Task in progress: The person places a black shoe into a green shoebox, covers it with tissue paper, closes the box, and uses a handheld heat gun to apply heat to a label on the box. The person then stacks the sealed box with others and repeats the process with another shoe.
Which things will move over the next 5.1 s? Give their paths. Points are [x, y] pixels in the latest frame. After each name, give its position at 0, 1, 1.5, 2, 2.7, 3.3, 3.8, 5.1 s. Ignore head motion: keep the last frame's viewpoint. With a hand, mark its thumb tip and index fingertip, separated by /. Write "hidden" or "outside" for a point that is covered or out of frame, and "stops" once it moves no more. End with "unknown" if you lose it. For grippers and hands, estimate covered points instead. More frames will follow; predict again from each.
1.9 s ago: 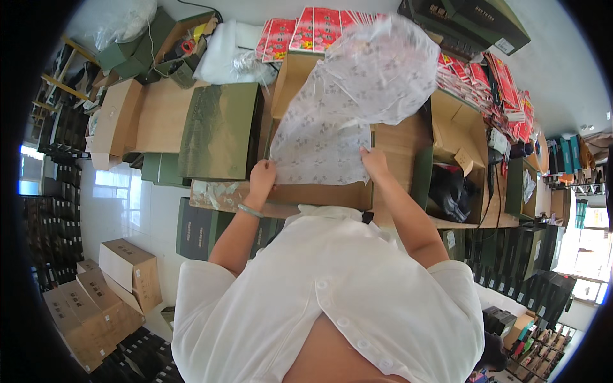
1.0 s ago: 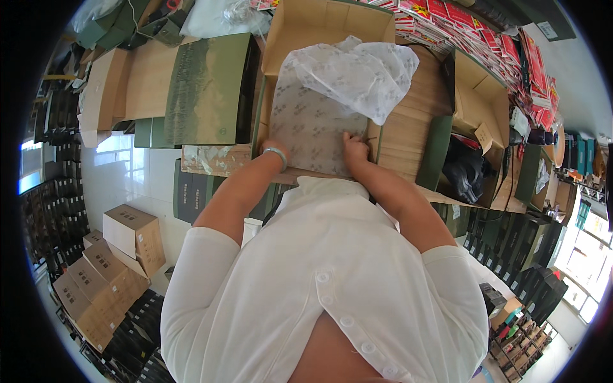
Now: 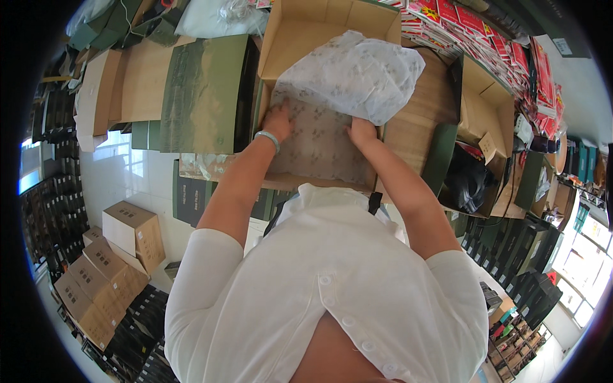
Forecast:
white patterned tissue paper: [333, 103] [328, 103] [331, 100] [319, 89] [318, 86] [322, 88] [322, 93] [360, 118]
left hand: [295, 122]/[285, 99] [297, 121]/[279, 96] [300, 122]/[281, 99] [299, 122]/[280, 98] [282, 90]/[280, 64] [295, 98]/[294, 74] [303, 129]/[282, 94] [264, 152]/[238, 131]
right hand: [345, 127]/[352, 113] [332, 35]/[345, 32] [322, 27]/[336, 27] [276, 8]/outside [368, 85]/[377, 83] [339, 122]/[343, 100] [339, 128]/[345, 105] [453, 182]/[486, 171]

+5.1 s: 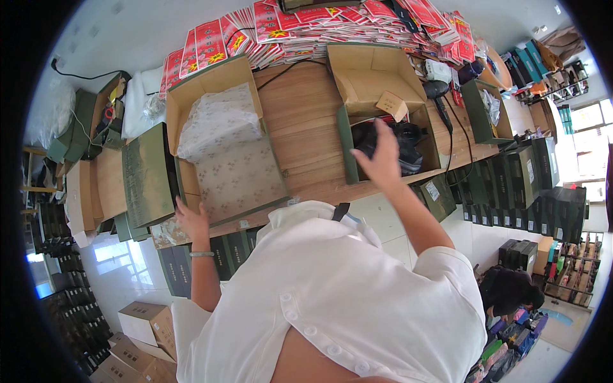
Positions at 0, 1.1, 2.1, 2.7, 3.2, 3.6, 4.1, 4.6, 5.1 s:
black shoe: [395, 153] [280, 139] [254, 160] [249, 179] [260, 190] [262, 187] stops
black shoe: [402, 131] [402, 131] [402, 131] [402, 131] [402, 131] [402, 131] [402, 131] [383, 141] [381, 143]
left hand: [203, 207]/[177, 195] [256, 166]/[253, 149] [241, 176]/[238, 164] [240, 201]/[247, 193] [231, 201]/[224, 190] [253, 201]/[250, 200] [250, 202]/[249, 203] stops
right hand: [356, 152]/[380, 121] [311, 178]/[283, 132] [271, 169]/[258, 138] [275, 186]/[262, 154] [273, 203]/[260, 171] [280, 183]/[270, 166] [395, 151]/[401, 140] [410, 151]/[410, 134] [408, 147]/[407, 137]

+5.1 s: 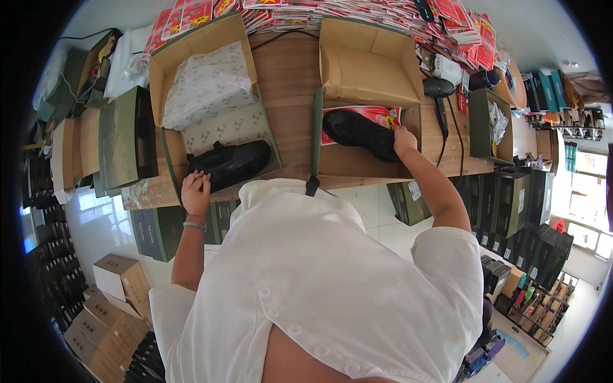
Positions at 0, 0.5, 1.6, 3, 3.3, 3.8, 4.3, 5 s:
black shoe: [228, 164] [228, 163] [223, 167] [216, 174] [214, 174] [204, 174] stops
black shoe: [362, 134] [361, 136] [343, 162] [206, 137] [211, 139] [221, 131] [225, 127] [223, 126]
red printed packet: [370, 118] [370, 118] [370, 118] [370, 118] [370, 118] [370, 118] [348, 145] [345, 157]
left hand: [205, 177]/[205, 176] [206, 177]/[207, 177] [210, 175]/[208, 176] [212, 175]/[212, 180] [211, 177]/[210, 177] [214, 136]/[204, 118] [217, 139]/[202, 120] [218, 130]/[210, 112]
right hand: [394, 142]/[396, 132] [392, 154]/[385, 121] [359, 182]/[364, 159] [237, 126]/[215, 108] [243, 134]/[222, 112] [241, 144]/[228, 117] [350, 169]/[359, 128] [378, 152]/[382, 148]

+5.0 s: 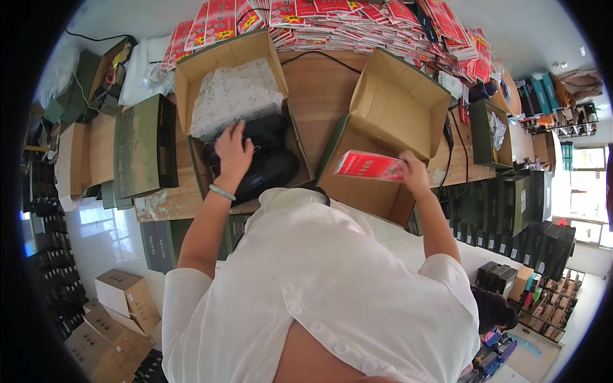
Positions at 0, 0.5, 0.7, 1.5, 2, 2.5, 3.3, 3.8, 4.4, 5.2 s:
white patterned tissue paper: [237, 100] [237, 100] [237, 100] [237, 100] [237, 100] [237, 100] [223, 103] [237, 127] [235, 148] [250, 164]
black shoe: [257, 136] [242, 147] [242, 147] [242, 147] [237, 147] [233, 146] [235, 152] [235, 152] hidden hidden
red printed packet: [372, 167] [355, 166] [343, 164] [217, 128] [195, 126] [203, 128] [184, 136] [184, 136] hidden hidden
left hand: [248, 141]/[241, 123] [324, 178]/[332, 150] [313, 173]/[319, 149] [221, 147]/[212, 138] [222, 159]/[218, 153] [222, 162]/[223, 157] [212, 168]/[215, 161] [202, 140]/[202, 142] [220, 185]/[219, 185] [213, 206]/[205, 203]
right hand: [398, 162]/[402, 159] [386, 158]/[392, 159] [378, 155]/[384, 155] [279, 106]/[272, 97] [245, 111]/[234, 109] [243, 121]/[237, 121] [246, 111]/[249, 109] [263, 143]/[264, 118] [257, 159]/[254, 136] [314, 186]/[306, 183]

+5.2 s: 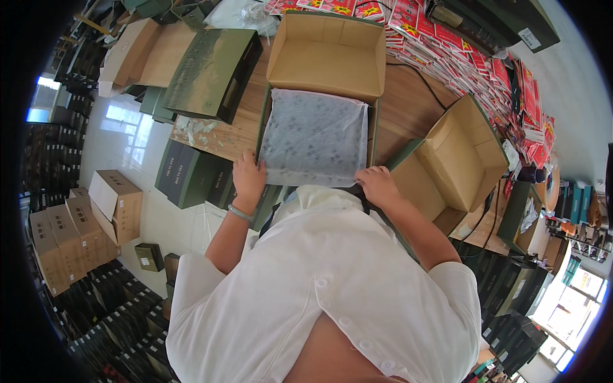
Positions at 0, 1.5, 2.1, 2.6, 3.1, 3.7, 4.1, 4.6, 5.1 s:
white patterned tissue paper: [314, 138] [304, 118] hidden hidden hidden hidden hidden hidden hidden
green shoebox: [322, 98] [307, 87] [307, 114] [302, 87] [310, 90] stops
green shoebox with white labels: [441, 175] [441, 175] [441, 175] [441, 175] [449, 177] [455, 178] [449, 180] [468, 142] [488, 134]
black hair dryer (heat gun): hidden hidden hidden hidden [506, 177] [506, 177] [506, 177] [506, 177] [491, 166]
left hand: [260, 160]/[254, 153] [245, 149]/[248, 148] [256, 137]/[252, 129] [243, 96]/[246, 96] [289, 145]/[288, 148] [341, 161]/[344, 164] [374, 158]/[366, 149] [365, 120]/[359, 116] [436, 124]/[434, 88]
right hand: [364, 186]/[358, 180] [378, 86]/[375, 81] [349, 144]/[364, 144] [336, 117]/[353, 122] [470, 196]/[477, 204] [470, 189]/[481, 182] [450, 202]/[448, 199] [474, 195]/[470, 185] [479, 191]/[490, 194]

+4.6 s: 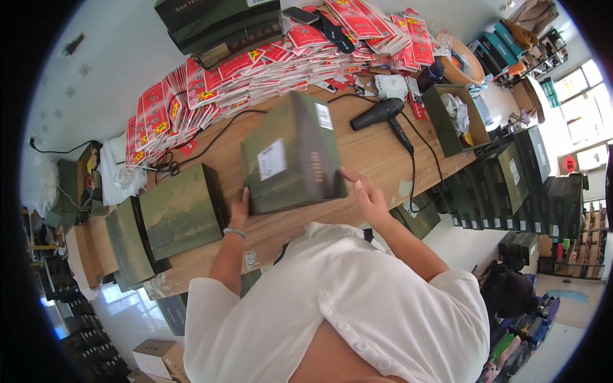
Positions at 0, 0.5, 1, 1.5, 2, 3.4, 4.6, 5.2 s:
green shoebox with white labels: [292, 155] [273, 150] [341, 137] [328, 135] [343, 149] [341, 157] [342, 149] [340, 148]
black hair dryer (heat gun): [382, 113] [386, 116] [380, 116] [407, 113] [409, 131] [401, 130] [409, 138] [405, 133]
left hand: [242, 189]/[240, 186] [252, 172]/[227, 148] [317, 199]/[293, 152] [300, 188]/[286, 148] [317, 194]/[298, 156] [318, 195]/[297, 159] [311, 176]/[276, 157] [305, 174]/[274, 158]
right hand: [354, 181]/[348, 171] [394, 146]/[408, 137] [386, 133]/[387, 135] [414, 138]/[411, 142] [413, 168]/[412, 150] stops

